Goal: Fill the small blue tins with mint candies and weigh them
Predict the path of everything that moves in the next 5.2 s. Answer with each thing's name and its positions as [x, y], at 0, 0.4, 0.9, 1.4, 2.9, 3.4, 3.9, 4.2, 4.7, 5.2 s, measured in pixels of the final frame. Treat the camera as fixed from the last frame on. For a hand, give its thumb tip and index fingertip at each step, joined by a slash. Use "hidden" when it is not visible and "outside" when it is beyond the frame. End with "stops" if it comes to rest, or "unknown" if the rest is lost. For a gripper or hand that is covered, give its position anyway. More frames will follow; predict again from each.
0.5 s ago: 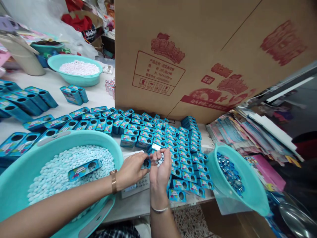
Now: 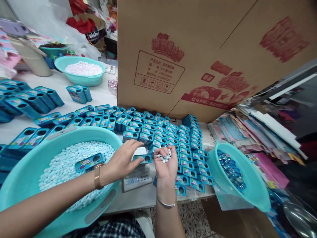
handful of mint candies: [165, 156] [163, 158] [167, 157] [167, 158] [165, 157] [171, 164] [181, 171] [172, 163] [164, 151] [166, 157]
small blue tin: [90, 163] [90, 163] [90, 163] [90, 163] [90, 163] [94, 152] [143, 156] [140, 158] [140, 158] [143, 155]
left hand: [143, 158]/[146, 147] [155, 157]/[155, 156] [161, 157]/[163, 156] [159, 153]/[158, 154] unknown
right hand: [173, 145]/[171, 150] [171, 147]/[169, 151] [176, 148]/[171, 152] [176, 149]/[175, 151] [168, 149]/[171, 149] [175, 152]/[176, 156] [189, 160]/[185, 162] [180, 153]/[176, 154] [172, 141]/[167, 145] [176, 147]/[171, 149]

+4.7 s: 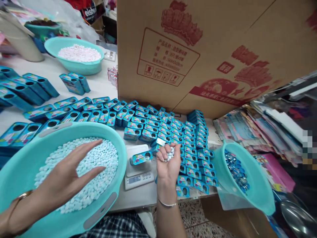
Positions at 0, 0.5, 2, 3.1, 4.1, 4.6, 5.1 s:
handful of mint candies: [170, 153] [171, 160] [111, 157] [178, 162] [170, 154] [135, 162] [99, 166]
small blue tin: [141, 158] [146, 157] [85, 159] [143, 158] [145, 155] [102, 163] [77, 168]
left hand: [101, 166]/[103, 142] [142, 162]/[145, 152] [78, 166]/[91, 136] unknown
right hand: [179, 143]/[173, 146] [183, 149]/[177, 152] [122, 141]/[117, 146] [185, 152]/[183, 154] [178, 145]/[176, 146] [147, 147]/[142, 150] [109, 151]/[103, 155]

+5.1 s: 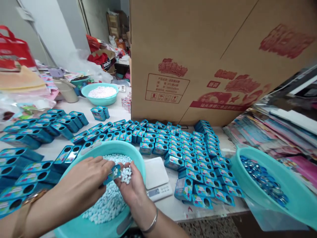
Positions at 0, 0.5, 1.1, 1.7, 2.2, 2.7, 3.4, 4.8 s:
handful of mint candies: [126, 175] [149, 171] [205, 181] [195, 172] [191, 170] [167, 171] [130, 174] [139, 174]
small blue tin: [112, 174] [123, 166] [158, 167] [158, 167] [158, 167] [135, 160] [107, 172] [67, 135]
left hand: [101, 180]/[113, 174] [124, 171]/[130, 158] [160, 171]/[155, 148] unknown
right hand: [132, 161]/[128, 165] [160, 157]/[158, 160] [208, 171]/[209, 173] [199, 161]/[199, 164] [195, 159]/[194, 162] [171, 159]/[169, 161] [134, 161]/[132, 164] [136, 162]/[138, 164]

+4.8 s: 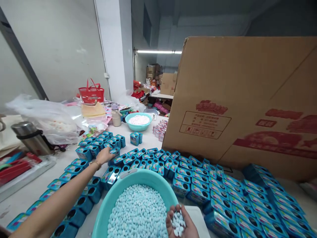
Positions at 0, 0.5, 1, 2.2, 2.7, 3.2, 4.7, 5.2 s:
handful of mint candies: [178, 223] [187, 227] [198, 231] outside [254, 233] [233, 220] hidden hidden
small blue tin: hidden hidden [112, 140] [207, 218] [207, 218] hidden [139, 143] [113, 156]
left hand: [116, 153]/[113, 150] [103, 149]/[111, 142] [114, 144]/[112, 138] unknown

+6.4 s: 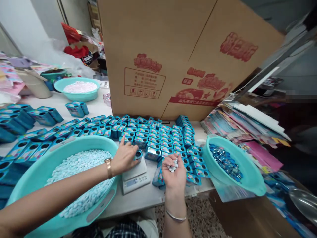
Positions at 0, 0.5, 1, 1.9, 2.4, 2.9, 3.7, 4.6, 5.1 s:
handful of mint candies: [174, 165] [164, 158] [158, 152] [100, 168] [84, 170] [101, 162] [167, 158] [161, 153] [157, 157]
small blue tin: [136, 155] [133, 157] [133, 157] [78, 164] [70, 171] [101, 164] [135, 157] [135, 157] [134, 154]
right hand: [177, 154]/[178, 157] [168, 149]/[167, 151] [162, 143]/[160, 145] [111, 153]/[105, 158] [96, 155]/[89, 160] [110, 149]/[105, 152] [170, 149]/[169, 150] [164, 144]/[163, 146] [161, 147]/[160, 148]

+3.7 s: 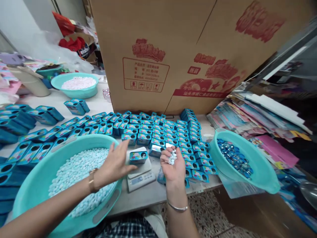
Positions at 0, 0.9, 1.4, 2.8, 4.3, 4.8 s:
handful of mint candies: [172, 157] [165, 152] [162, 156] [103, 169] [171, 157] [128, 153]
small blue tin: [138, 157] [138, 157] [136, 154] [77, 171] [128, 161] [128, 161]
left hand: [134, 163]/[131, 142] [118, 160]/[114, 140] [134, 158]/[137, 149] [64, 179]/[81, 167] [84, 168]/[71, 146] [70, 168]/[62, 152]
right hand: [175, 147]/[174, 149] [169, 143]/[167, 145] [166, 145]/[164, 147] [110, 153]/[106, 158] [177, 145]/[173, 149] [136, 139]/[129, 144]

